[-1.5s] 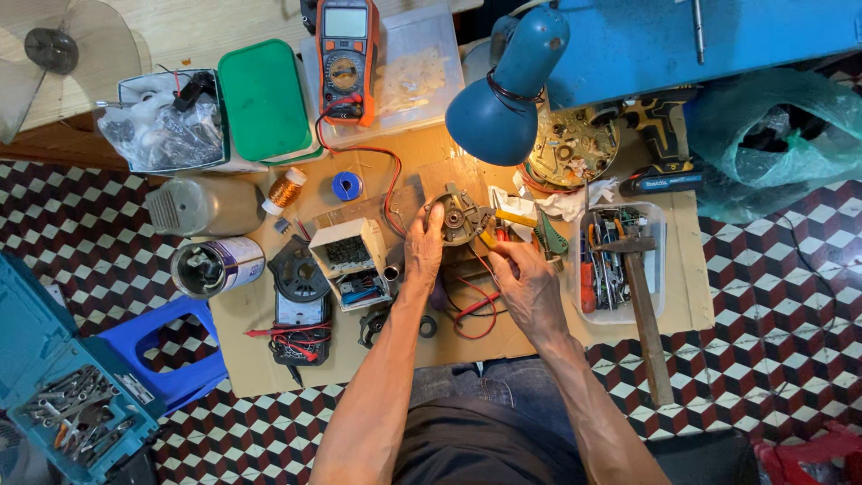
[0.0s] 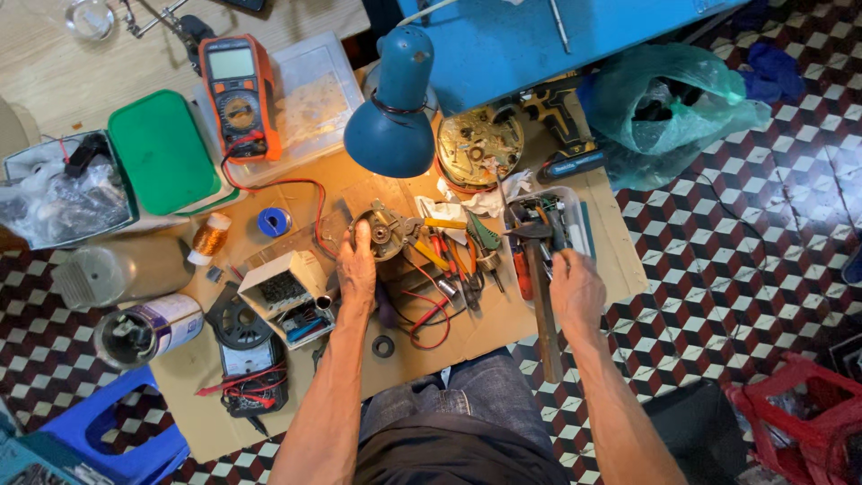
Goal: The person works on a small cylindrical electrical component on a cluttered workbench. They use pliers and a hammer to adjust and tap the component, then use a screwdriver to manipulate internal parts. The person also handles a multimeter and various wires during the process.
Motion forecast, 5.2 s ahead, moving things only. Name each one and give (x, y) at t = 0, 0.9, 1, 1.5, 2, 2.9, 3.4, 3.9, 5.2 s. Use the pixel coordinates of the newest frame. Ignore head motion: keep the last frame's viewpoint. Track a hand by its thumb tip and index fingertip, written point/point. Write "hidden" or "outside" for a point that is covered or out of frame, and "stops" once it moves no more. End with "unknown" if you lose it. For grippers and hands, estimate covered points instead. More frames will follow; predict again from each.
short metal tube: hidden (459, 235) (420, 238) (407, 231) (393, 243) (382, 257) (378, 259) (384, 256) (382, 252)
left hand: (363, 216)/(347, 224) (380, 216)/(383, 211) (380, 215)/(381, 210) (384, 227)/(375, 216) (398, 247)/(384, 234) (398, 251)/(377, 240) stops
right hand: (551, 259)/(558, 256) (470, 253)/(476, 231) (429, 252)/(435, 230) (404, 238)/(407, 220) (393, 255)/(391, 230) (414, 247)/(414, 237) (414, 248)/(413, 236) (414, 246)/(411, 235) (467, 253)/(466, 241)

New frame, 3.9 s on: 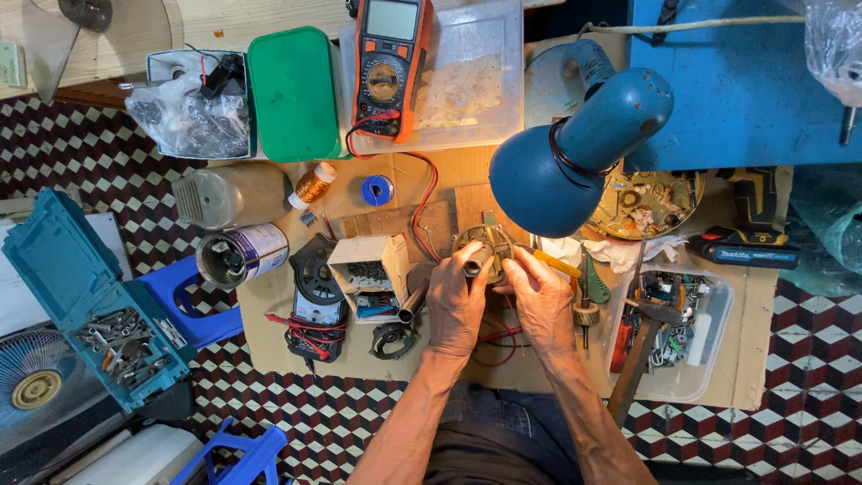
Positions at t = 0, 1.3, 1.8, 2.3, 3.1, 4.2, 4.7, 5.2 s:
wooden-handled hammer: (633, 364) (633, 364) (658, 351) (563, 317) (533, 304) (681, 412) (642, 338) (682, 341)
short metal tube: (475, 265) (474, 259) (479, 253) (491, 249) (496, 245) (505, 238) (498, 243) (475, 268)
left hand: (487, 264)/(474, 245) (486, 261)/(475, 240) (483, 254)/(477, 238) (493, 250)/(489, 231) (502, 247)/(493, 230) (509, 242)/(501, 227) (504, 246)/(495, 229) (495, 255)/(478, 240)
right hand: (509, 263)/(509, 246) (564, 292)/(566, 275) (640, 353)/(667, 345) (560, 326)/(577, 293) (538, 306)/(548, 268) (639, 364)/(696, 325) (627, 350)/(640, 317) (669, 354)/(700, 343)

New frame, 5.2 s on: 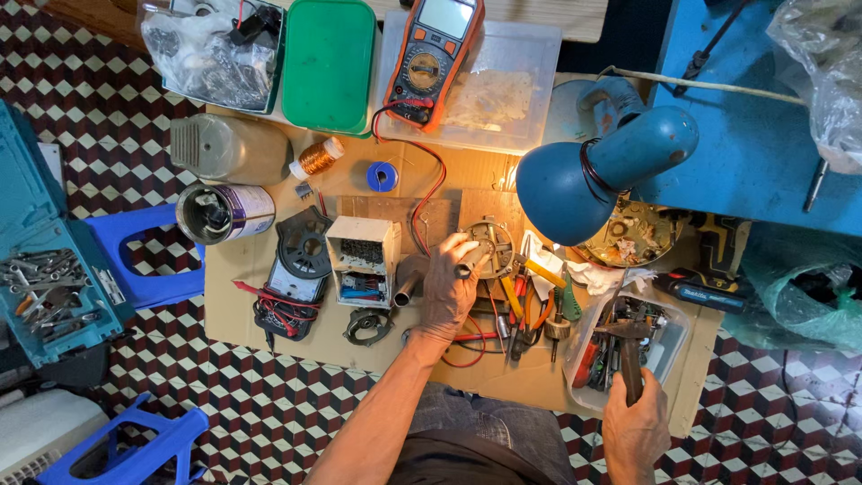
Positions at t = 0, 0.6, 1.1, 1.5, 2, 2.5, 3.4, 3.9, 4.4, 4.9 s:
round metal motor housing: (488, 249) (490, 245) (509, 242) (513, 242) (517, 255) (470, 319) (439, 329) (470, 306) (498, 272) (499, 268)
wooden-handled hammer: (630, 369) (635, 413) stops
short metal tube: (466, 268) (459, 261) (424, 215) (442, 197) (447, 174) stops
red-handled screwdriver: (594, 344) (594, 344) (594, 344) (594, 344) (594, 344) (594, 344) (594, 344) (598, 341) (572, 359) (548, 317)
left hand: (483, 261)/(471, 243) (482, 253)/(473, 240) (443, 220)/(423, 214) (447, 218)/(427, 202) (487, 240)/(488, 224) (443, 266)/(482, 285) (407, 290)/(435, 289) (430, 275)/(466, 273) (464, 233)/(493, 238) (470, 232)/(487, 233)
right hand: (617, 380)/(644, 374) (514, 235)/(509, 222) (535, 249)/(524, 236) (535, 254)/(526, 235) (541, 263)/(533, 240) (497, 309)/(487, 282) (596, 320)/(601, 318) (606, 320)/(613, 321) (581, 325)/(575, 311) (560, 303)/(559, 293)

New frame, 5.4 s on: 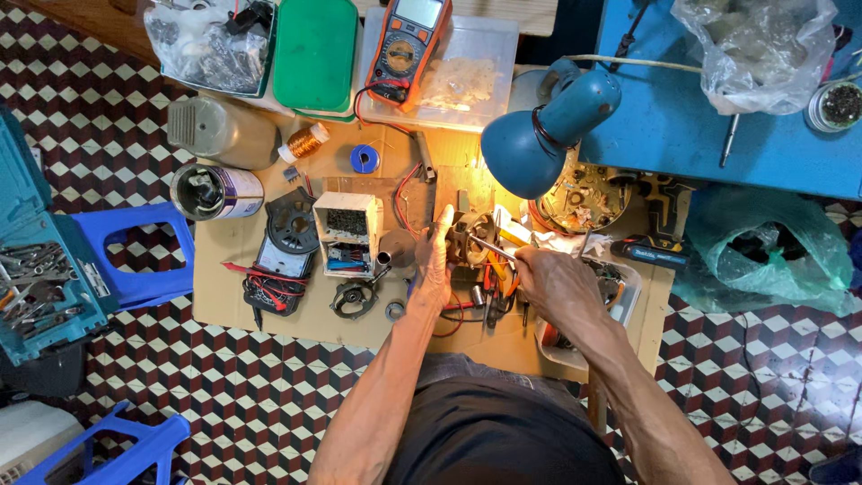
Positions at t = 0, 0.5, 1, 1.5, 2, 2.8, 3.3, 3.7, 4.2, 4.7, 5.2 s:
round metal motor housing: (471, 240) (475, 245) (474, 249) (472, 254) (468, 256) (468, 261) (483, 245) (489, 248) (485, 243) (488, 241) (478, 235)
red-handled screwdriver: (509, 256) (510, 261) (505, 258) (502, 264) (496, 269) (494, 273) (514, 253) (520, 256) (516, 252) (523, 255) (530, 257)
left hand: (450, 210)/(463, 216) (453, 212)/(470, 223) (447, 215)/(473, 225) (441, 218)/(467, 229) (444, 220)/(468, 230) (450, 227)/(458, 241) (462, 207)/(474, 218) (472, 212)/(478, 223) (468, 205)/(472, 213) (471, 201)/(473, 219) (454, 197)/(457, 208)
right hand: (520, 264)/(525, 275) (522, 269)/(527, 285) (510, 256)/(525, 283) (503, 265)/(524, 285) (498, 268)/(513, 292) (500, 272)/(515, 293) (536, 257)/(536, 280) (528, 261)/(534, 285) (528, 258)/(537, 281) (540, 270)/(542, 288) (540, 266)/(554, 295)

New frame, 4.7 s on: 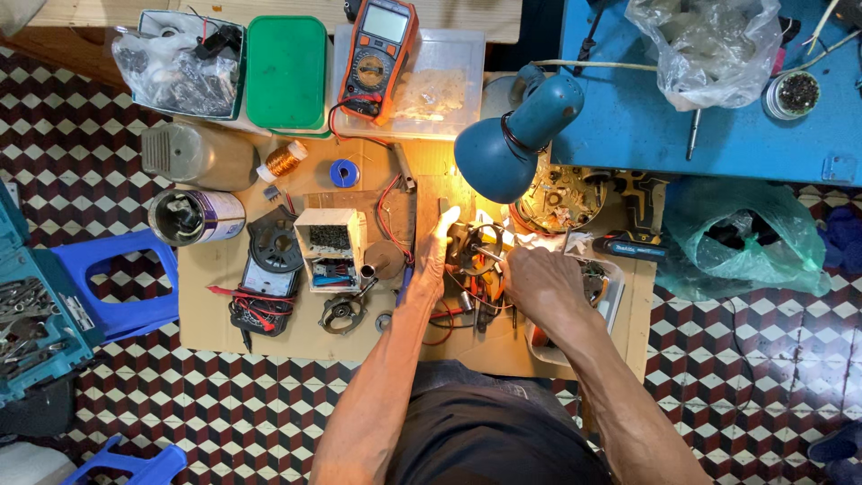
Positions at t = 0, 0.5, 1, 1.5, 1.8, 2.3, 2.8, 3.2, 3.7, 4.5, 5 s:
round metal motor housing: (473, 247) (462, 241) (451, 224) (451, 215) (453, 211) (454, 223) (422, 252) (424, 235) (399, 235) (387, 276) (420, 273)
red-handled screwdriver: (504, 259) (510, 261) (550, 298) stops
left hand: (452, 208)/(458, 226) (435, 206)/(440, 216) (423, 200)/(453, 204) (426, 194)/(455, 199) (424, 193)/(450, 198) (426, 199)/(458, 204) (399, 227)/(437, 228) (385, 230)/(429, 228) (361, 220)/(404, 224) (353, 257)/(388, 254) (386, 255)/(401, 252)
right hand: (525, 272)/(529, 289) (525, 267)/(541, 295) (569, 305)/(577, 302) (568, 306)/(577, 298) (562, 303)/(571, 295) (559, 292)/(561, 310) (527, 246)/(540, 217) (568, 267)/(561, 252) (465, 283)/(496, 242) (409, 327)/(461, 270) (394, 305)/(459, 247)

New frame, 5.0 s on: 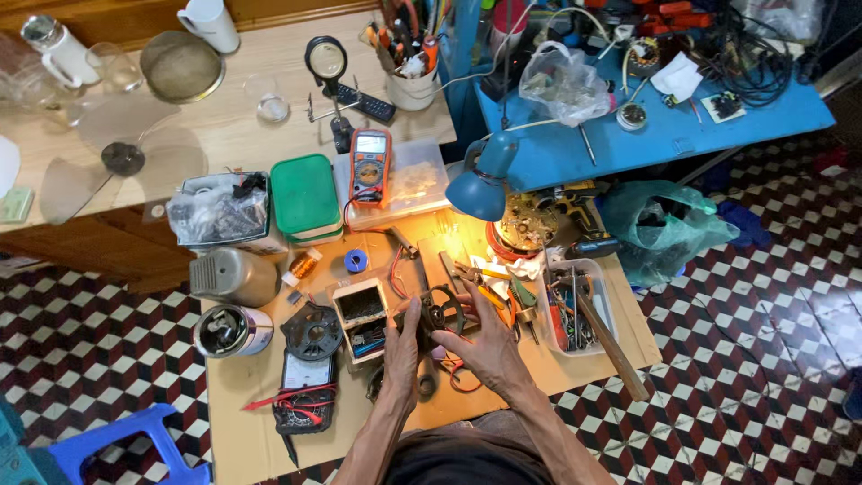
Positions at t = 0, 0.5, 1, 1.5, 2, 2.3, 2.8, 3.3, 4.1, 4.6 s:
round metal motor housing: (444, 313) (487, 302) (435, 283) (411, 302) (444, 300) (451, 309) (441, 275) (398, 283) (386, 275) (386, 275)
wooden-handled hammer: (601, 330) (601, 330) (601, 330) (601, 330) (601, 330) (601, 330) (601, 330) (603, 336) (567, 316) (578, 335)
crumpled clear plastic bag: (563, 85) (563, 85) (563, 85) (538, 123) (548, 125) (559, 111) stops
left hand: (414, 300)/(421, 306) (463, 302)/(475, 301) (410, 270)/(423, 270) (399, 291)/(407, 290) (426, 306)/(430, 302) (433, 310)/(433, 311) (434, 261)/(430, 262) (398, 249)/(388, 259) (508, 353)/(495, 344) (511, 361)/(506, 357)
right hand: (435, 337)/(469, 277) (482, 314)/(520, 273) (560, 166)/(603, 119) (532, 146)/(512, 129) (542, 168)/(529, 131) (580, 202)/(601, 162) (626, 334)/(651, 310) (622, 398)/(638, 383) (539, 311)/(545, 317) (557, 282)/(564, 292)

